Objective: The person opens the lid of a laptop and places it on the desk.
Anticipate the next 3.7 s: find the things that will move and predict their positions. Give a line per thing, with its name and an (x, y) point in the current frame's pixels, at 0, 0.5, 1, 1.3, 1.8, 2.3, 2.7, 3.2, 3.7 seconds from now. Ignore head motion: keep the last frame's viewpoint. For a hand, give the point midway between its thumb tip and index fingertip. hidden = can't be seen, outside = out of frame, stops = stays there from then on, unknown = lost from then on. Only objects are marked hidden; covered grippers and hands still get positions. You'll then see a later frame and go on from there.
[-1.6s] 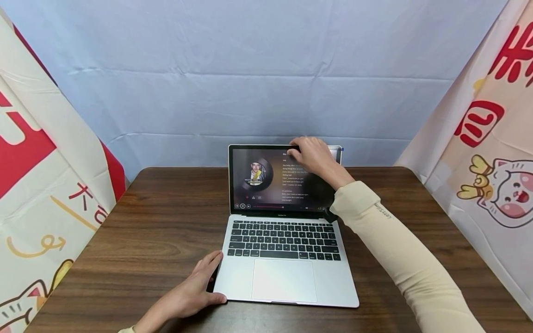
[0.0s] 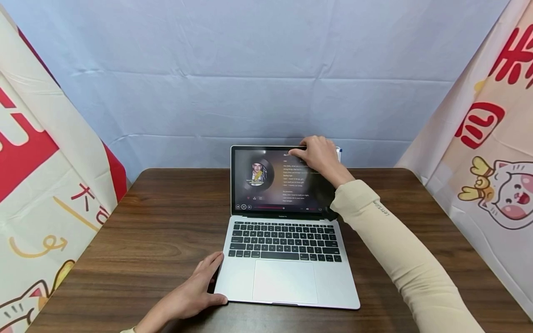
right hand: (299, 150) (305, 151) (317, 149) (324, 148) (334, 147) (335, 147) (337, 146) (340, 146) (342, 146)

